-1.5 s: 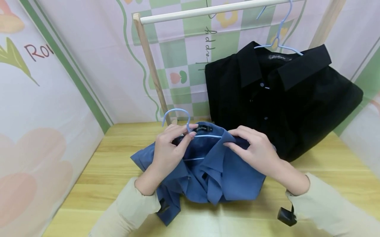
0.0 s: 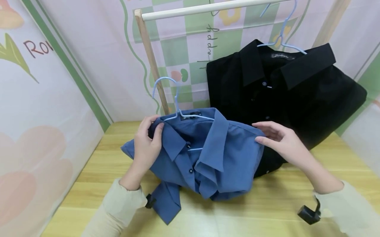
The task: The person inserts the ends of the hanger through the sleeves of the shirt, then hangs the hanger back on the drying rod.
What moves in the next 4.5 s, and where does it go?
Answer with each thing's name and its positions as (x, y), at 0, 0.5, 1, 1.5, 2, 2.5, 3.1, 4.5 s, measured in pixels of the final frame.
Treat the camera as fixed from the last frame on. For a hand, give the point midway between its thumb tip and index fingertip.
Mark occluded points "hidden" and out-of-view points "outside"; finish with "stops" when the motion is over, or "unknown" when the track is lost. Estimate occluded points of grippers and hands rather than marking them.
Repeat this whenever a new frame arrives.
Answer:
blue collared shirt: (197, 159) (197, 157) (204, 154) (204, 157) (210, 162) (212, 164) stops
light blue wire hanger: (179, 113) (172, 109) (172, 108) (175, 111) (187, 115) (196, 119) (205, 118) (208, 115)
left hand: (170, 120) (165, 118) (165, 117) (168, 119) (179, 122) (186, 127) (182, 128) (178, 132)
right hand: (262, 133) (269, 144) (292, 123) (286, 127) (280, 117) (248, 129) (251, 128) (263, 129)

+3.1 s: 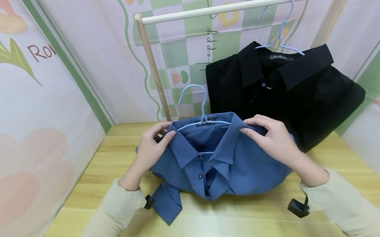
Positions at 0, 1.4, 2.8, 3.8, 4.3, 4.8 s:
blue collared shirt: (211, 165) (213, 165) (215, 158) (230, 146) (240, 135) hidden
light blue wire hanger: (204, 118) (208, 116) (211, 105) (237, 81) (251, 62) hidden
left hand: (182, 129) (178, 133) (172, 126) (174, 110) (175, 103) unknown
right hand: (249, 128) (262, 129) (285, 131) (315, 115) (333, 99) unknown

